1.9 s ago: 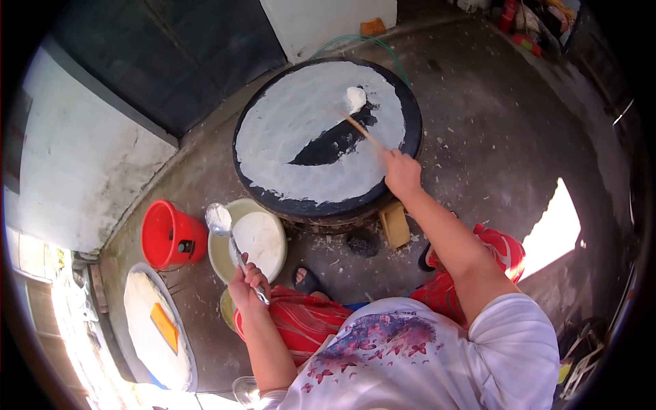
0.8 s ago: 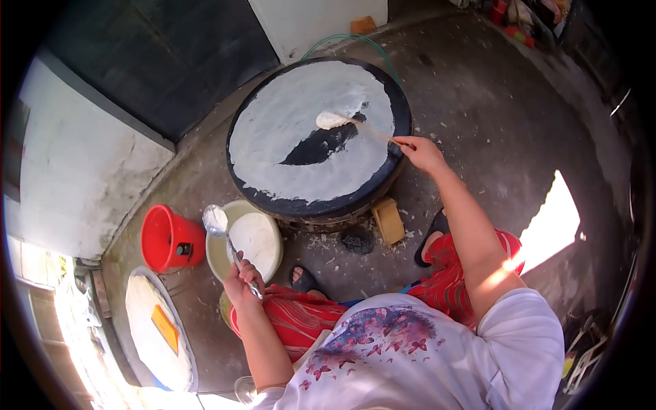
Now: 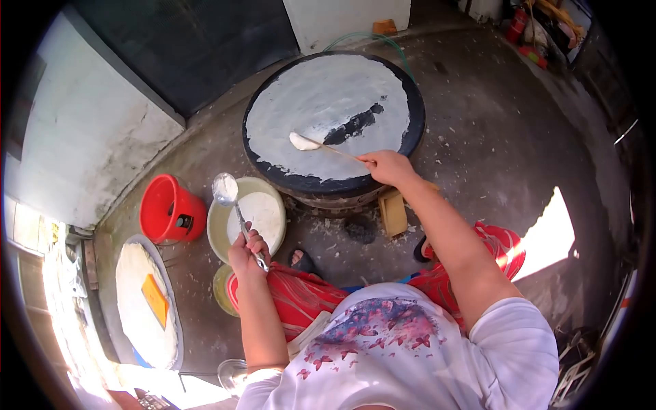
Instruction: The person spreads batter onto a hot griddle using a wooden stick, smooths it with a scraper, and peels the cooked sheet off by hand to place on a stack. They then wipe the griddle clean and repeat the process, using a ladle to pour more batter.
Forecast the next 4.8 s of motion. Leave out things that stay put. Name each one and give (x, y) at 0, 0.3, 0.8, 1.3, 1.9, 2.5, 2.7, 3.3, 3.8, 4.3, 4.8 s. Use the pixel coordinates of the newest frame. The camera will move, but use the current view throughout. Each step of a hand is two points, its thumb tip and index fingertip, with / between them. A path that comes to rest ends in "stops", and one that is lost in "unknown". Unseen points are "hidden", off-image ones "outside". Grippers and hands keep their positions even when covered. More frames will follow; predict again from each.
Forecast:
wooden spreading stick: (340, 153) (334, 163) (351, 153) (399, 126) (418, 138) (376, 164) (393, 167) (368, 177) (361, 152) (350, 196) (390, 153)
metal ladle: (240, 217) (239, 220) (240, 221) (245, 220) (249, 217) (283, 206) (299, 211) (310, 195) (297, 187) (221, 231) (256, 243)
left hand: (240, 232)/(246, 223) (239, 233)/(246, 224) (238, 233)/(246, 225) (240, 233)/(249, 224) (243, 230)/(253, 221) (271, 226)/(282, 215) (288, 230)/(298, 218) (310, 208)/(317, 204) (286, 207)/(305, 192) (215, 243)/(225, 239) (240, 262)/(247, 261)
right hand: (372, 162)/(364, 156) (360, 189)/(350, 171) (384, 195)/(378, 174) (422, 173)/(420, 153) (437, 161)/(430, 154) (409, 184)/(402, 174) (412, 194)/(407, 184) (385, 204)/(380, 192) (387, 184)/(383, 171) (373, 229)/(364, 193) (409, 193)/(407, 172)

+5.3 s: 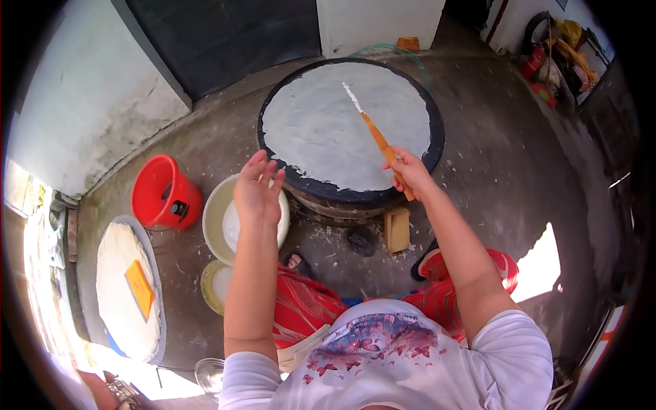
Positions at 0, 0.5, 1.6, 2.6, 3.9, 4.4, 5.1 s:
wooden spreading stick: (377, 135) (356, 120) (318, 121) (353, 163) (345, 132) (410, 141) (407, 131)
left hand: (260, 163)/(260, 153) (285, 167)/(288, 159) (283, 161)/(287, 156) (282, 161)/(288, 158) (287, 163)/(293, 159) stops
right hand: (394, 163)/(392, 148) (377, 147)/(372, 138) (340, 140)/(335, 138) (381, 190)/(373, 183) (360, 170)/(359, 159) (420, 160)/(417, 153) (416, 163)/(414, 155)

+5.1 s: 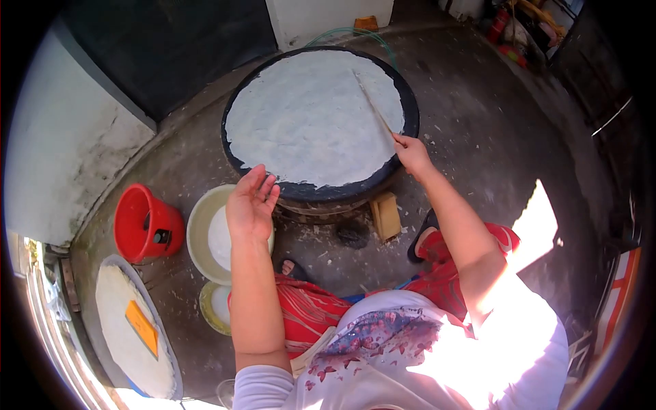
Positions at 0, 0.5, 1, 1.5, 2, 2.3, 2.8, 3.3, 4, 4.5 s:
wooden spreading stick: (378, 113) (389, 145) (420, 142) (417, 159) (410, 132) (390, 159) (261, 215) (248, 228) (253, 229) (253, 229)
yellow scraper with metal blade: (141, 328) (141, 328) (141, 328) (141, 328) (141, 328) (141, 328) (141, 328) (141, 328) (138, 326) (117, 291)
left hand: (255, 173)/(260, 167) (258, 173)/(263, 167) (261, 175)/(267, 169) (257, 176)/(265, 168) (256, 178)/(263, 169) (257, 181)/(264, 173) (285, 184)/(281, 171) (230, 192)/(226, 174) (153, 326)/(153, 338) (114, 315)/(110, 315)
right hand: (394, 145)/(390, 137) (410, 192)/(412, 175) (443, 199)/(435, 175) (433, 207)/(435, 188) (427, 187)/(426, 164) (415, 212)/(407, 191) (301, 242)/(291, 224) (328, 264)/(321, 253) (365, 270)/(360, 261) (333, 266)/(328, 253)

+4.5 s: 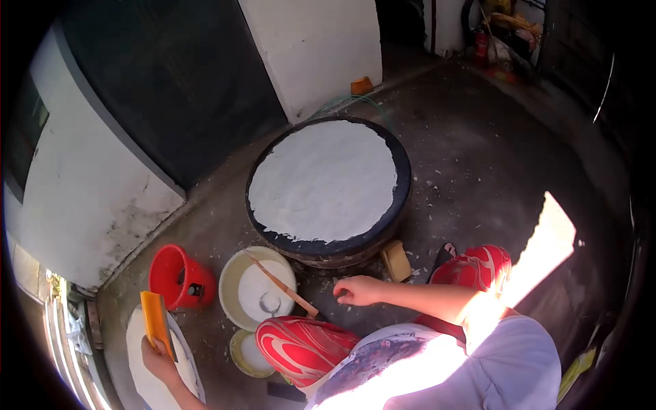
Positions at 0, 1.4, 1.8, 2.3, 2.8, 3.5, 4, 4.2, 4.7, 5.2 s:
yellow scraper with metal blade: (157, 322) (386, 127) (400, 130) (362, 228) (355, 249) (370, 248) (404, 172) (413, 158) (371, 117) (317, 112)
left hand: (152, 340)/(148, 339) (277, 278)/(263, 268) (283, 281)/(270, 272) (322, 263)/(320, 258) (301, 277)/(305, 272) (211, 337)/(211, 329) (237, 334)/(224, 322) (252, 327)/(236, 317) (274, 290)/(260, 282) (268, 275)/(257, 271)
right hand: (341, 303)/(337, 294) (391, 120)/(396, 104) (410, 127)/(413, 107) (387, 226)/(367, 199) (383, 241)/(371, 209) (387, 238)/(382, 210) (410, 165)/(414, 147) (417, 153)/(425, 135) (376, 112)/(379, 99) (324, 107)/(317, 97)

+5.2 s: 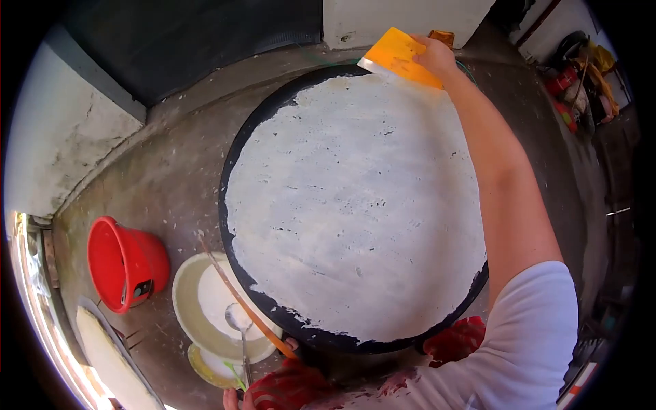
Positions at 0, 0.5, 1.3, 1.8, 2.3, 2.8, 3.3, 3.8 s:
yellow scraper with metal blade: (401, 59) (180, 182) (484, 121) (306, 61) (280, 360) (434, 313) (488, 294) (414, 400)
left hand: (270, 408)/(249, 393) outside/(249, 409) outside (263, 409)/(246, 396) outside outside outside outside
right hand: (417, 58)/(412, 35) (199, 152)/(175, 157) (499, 116)/(504, 99) (318, 51)/(306, 33) (267, 347)/(254, 352) (459, 315)/(471, 294) (493, 300)/(505, 286) (429, 401)/(433, 399)

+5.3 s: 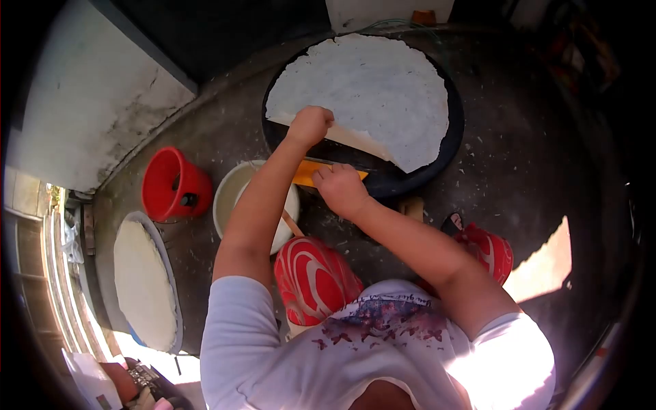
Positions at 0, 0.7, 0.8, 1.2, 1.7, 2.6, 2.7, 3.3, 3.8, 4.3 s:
yellow scraper with metal blade: (313, 173) (344, 143) (349, 174) (387, 197) (397, 142) (476, 140) (489, 149) (479, 177) (481, 185) (410, 185)
large thin white crepe: (361, 99) (379, 92) (377, 96) (359, 104) (367, 86) (370, 89) (362, 100) (356, 111) (346, 123) (282, 141)
left hand: (328, 123)/(329, 121) (339, 103)/(347, 98) (329, 123)/(336, 115) (347, 182)/(361, 156) (361, 106)/(360, 103) (341, 131)/(353, 120) (339, 161)/(348, 148) (293, 129)/(288, 137) (282, 164)/(279, 165) (194, 116)/(197, 113)
right hand: (325, 183)/(324, 179) (366, 160)/(365, 155) (375, 194)/(373, 184) (408, 217)/(405, 204) (410, 152)/(410, 148) (498, 158)/(495, 145) (507, 166)/(507, 154) (495, 197)/(500, 186) (503, 198)/(499, 179) (412, 130)/(411, 112)

